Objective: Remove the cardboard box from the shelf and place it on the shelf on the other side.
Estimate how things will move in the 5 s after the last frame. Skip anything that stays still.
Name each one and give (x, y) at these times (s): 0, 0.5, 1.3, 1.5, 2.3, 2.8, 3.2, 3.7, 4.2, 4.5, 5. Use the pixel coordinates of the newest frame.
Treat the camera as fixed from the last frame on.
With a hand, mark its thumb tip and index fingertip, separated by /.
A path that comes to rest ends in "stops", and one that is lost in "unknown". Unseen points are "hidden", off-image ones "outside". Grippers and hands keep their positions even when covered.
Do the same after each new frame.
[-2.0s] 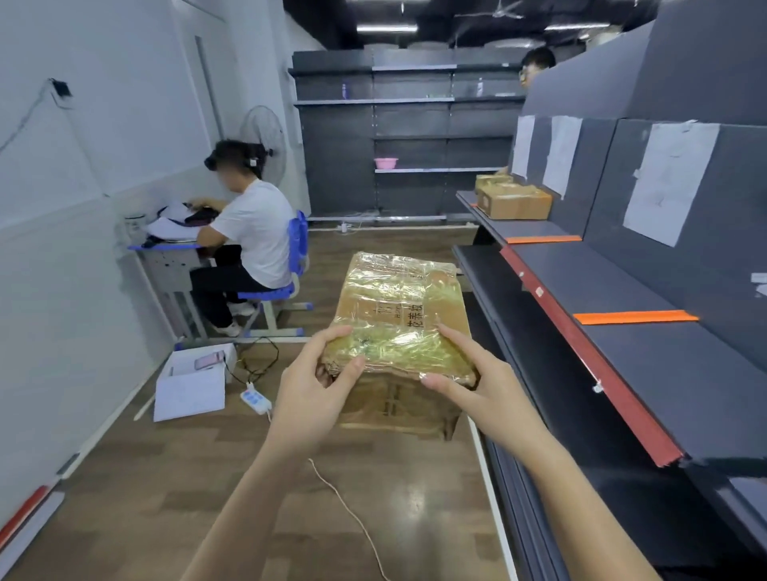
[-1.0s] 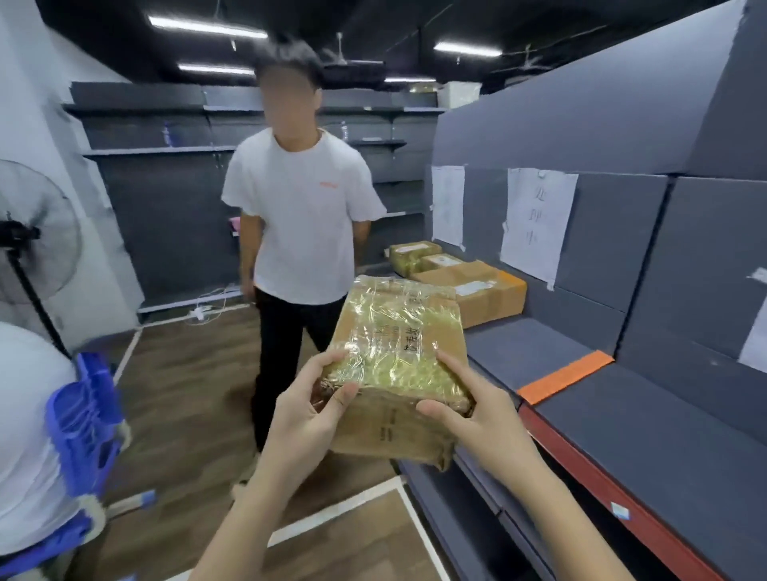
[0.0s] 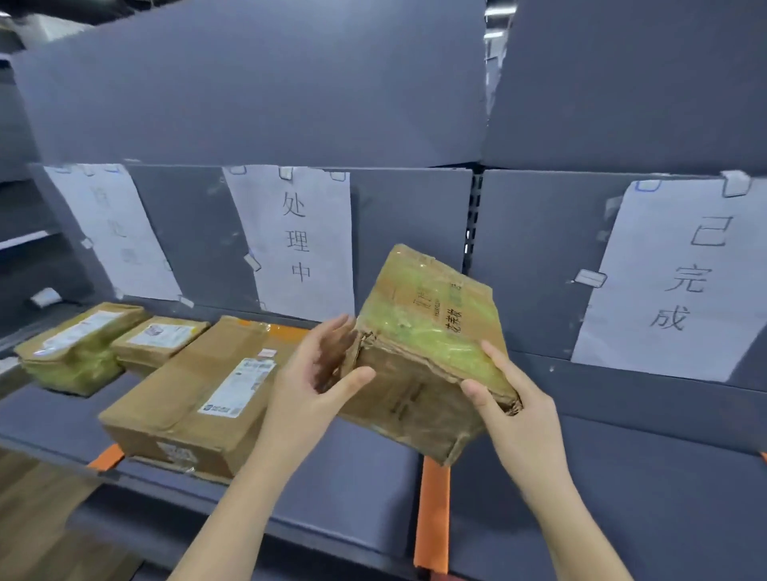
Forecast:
cardboard box wrapped in yellow-green tape: (425, 353) (420, 312) (437, 307) (425, 303) (214, 291) outside outside outside outside outside hidden
left hand: (384, 368)/(355, 318) (400, 336)/(397, 294) (421, 357)/(415, 301) (400, 356)/(403, 299) (183, 332)/(160, 285) outside outside outside (7, 369)/(41, 348) (59, 347)/(92, 321) outside
right hand: (462, 382)/(473, 335) (470, 386)/(520, 323) (485, 401)/(520, 366) (520, 378)/(535, 327) (283, 343)/(317, 273) (43, 377)/(86, 319) outside outside/(26, 386) outside/(43, 370) (96, 367)/(130, 336) unknown

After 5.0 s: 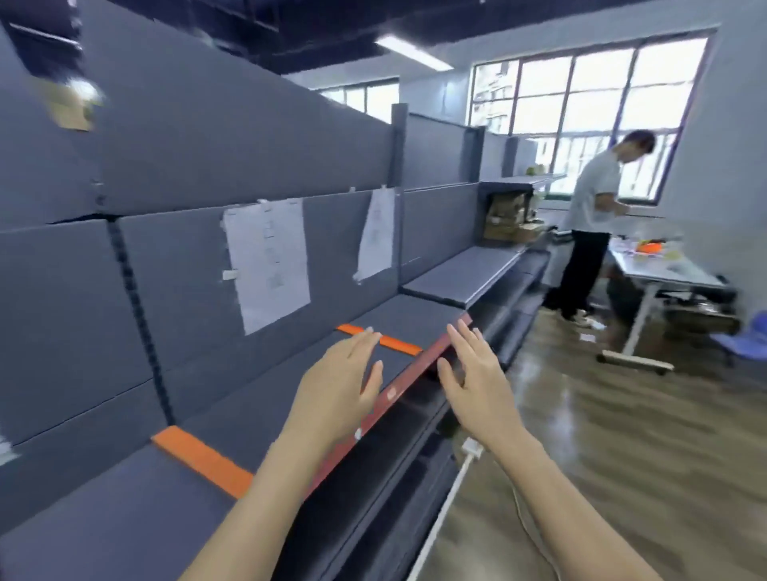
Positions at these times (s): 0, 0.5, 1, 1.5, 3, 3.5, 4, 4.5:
Kemenci cardboard box: hidden hidden hidden (533, 207) (533, 207) (534, 207) (534, 209) (551, 206)
left hand: (381, 357)/(382, 320) (575, 316)/(572, 296) (580, 267)/(579, 255) (600, 233)/(598, 225) (561, 208)/(553, 205) (543, 203)/(534, 201) (546, 203)/(535, 202) (562, 201)/(554, 195)
right hand: (438, 358)/(446, 321) (612, 334)/(624, 312) (603, 280)/(612, 268) (617, 239)/(622, 230) (571, 210)/(568, 206) (548, 201)/(547, 198) (544, 201)/(542, 198) (564, 198)/(559, 195)

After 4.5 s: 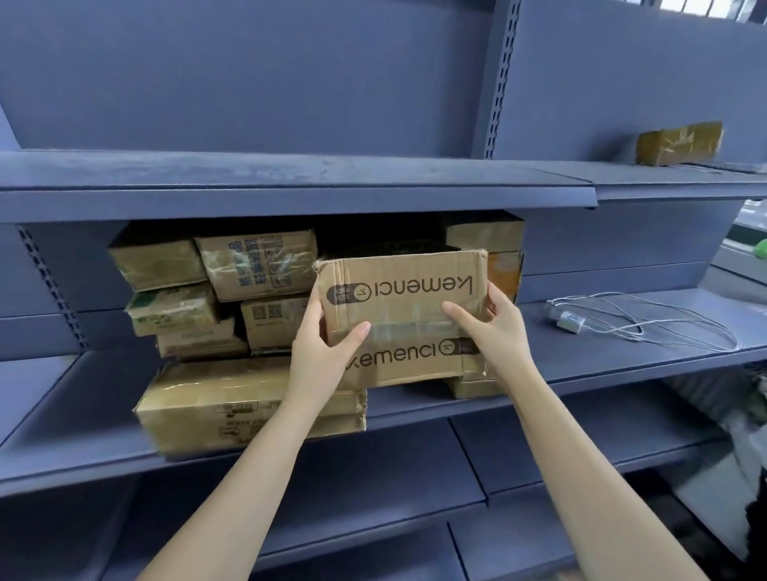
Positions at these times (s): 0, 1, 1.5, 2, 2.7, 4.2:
Kemenci cardboard box: (403, 317) outside hidden hidden hidden hidden
right hand: (443, 303)/(461, 275) outside unknown

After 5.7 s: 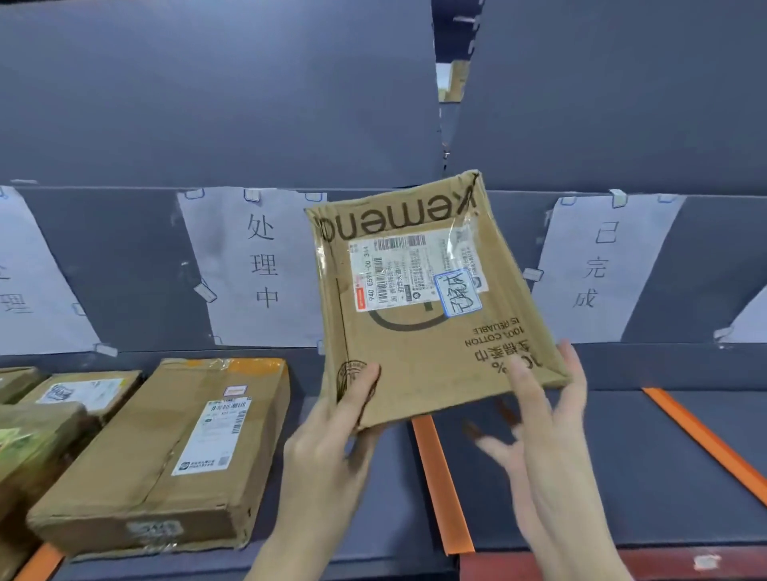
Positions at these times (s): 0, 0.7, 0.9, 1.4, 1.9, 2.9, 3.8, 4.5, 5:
Kemenci cardboard box: (425, 300) (403, 360) (416, 375) (503, 421) (541, 440) (502, 410) (555, 402) stops
left hand: (376, 428)/(379, 361) (314, 352)/(299, 294) (354, 375)/(321, 320) (455, 422)/(408, 337) (542, 432)/(478, 371) (503, 410)/(455, 361) outside outside outside
right hand: (488, 372)/(541, 323) (516, 365)/(506, 345) (543, 389)/(531, 359) (566, 486)/(607, 400) (602, 454)/(619, 396) (561, 405)/(568, 360) outside outside unknown

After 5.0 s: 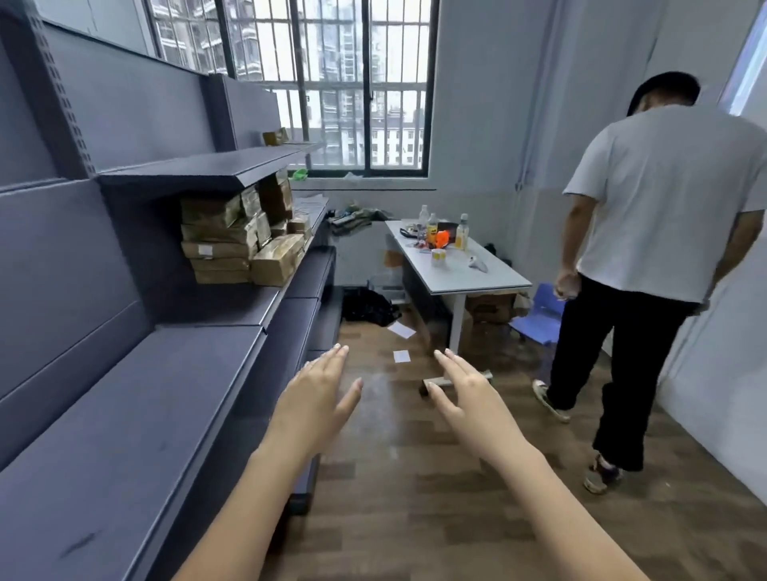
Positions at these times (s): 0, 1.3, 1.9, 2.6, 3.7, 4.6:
flat cardboard box with green stripe: hidden (274, 180) (274, 180) (279, 177) (365, 190) (397, 258)
left hand: (360, 373)/(345, 332) (318, 195)/(308, 189) (290, 181)/(271, 177) (287, 177)/(269, 173) (377, 198)/(379, 184) (411, 271)/(431, 249)
right hand: (427, 380)/(434, 344) (336, 197)/(334, 189) (298, 182)/(294, 175) (289, 176)/(280, 168) (363, 191)/(348, 184) (377, 262)/(360, 256)

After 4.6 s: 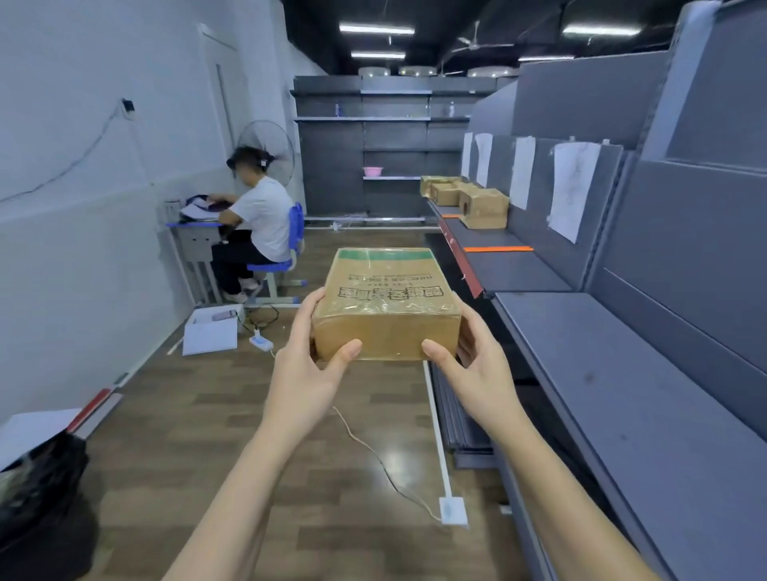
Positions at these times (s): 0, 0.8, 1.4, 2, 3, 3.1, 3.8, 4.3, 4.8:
flat cardboard box with green stripe: (386, 304) (364, 181) (379, 166) (433, 158) (441, 167) (441, 170) (450, 160) (454, 175) (474, 202)
left hand: (360, 339)/(333, 285) (355, 191)/(345, 174) (372, 174)/(367, 162) (425, 165)/(426, 154) (439, 154)/(449, 144) (439, 156)/(448, 150) (444, 160)/(450, 154) (437, 177)/(454, 166) (456, 202)/(469, 194)
right hand: (418, 338)/(441, 287) (375, 191)/(385, 178) (384, 170)/(392, 166) (430, 168)/(439, 154) (439, 166)/(447, 164) (439, 168)/(450, 167) (434, 173)/(446, 157) (440, 188)/(448, 175) (460, 209)/(476, 204)

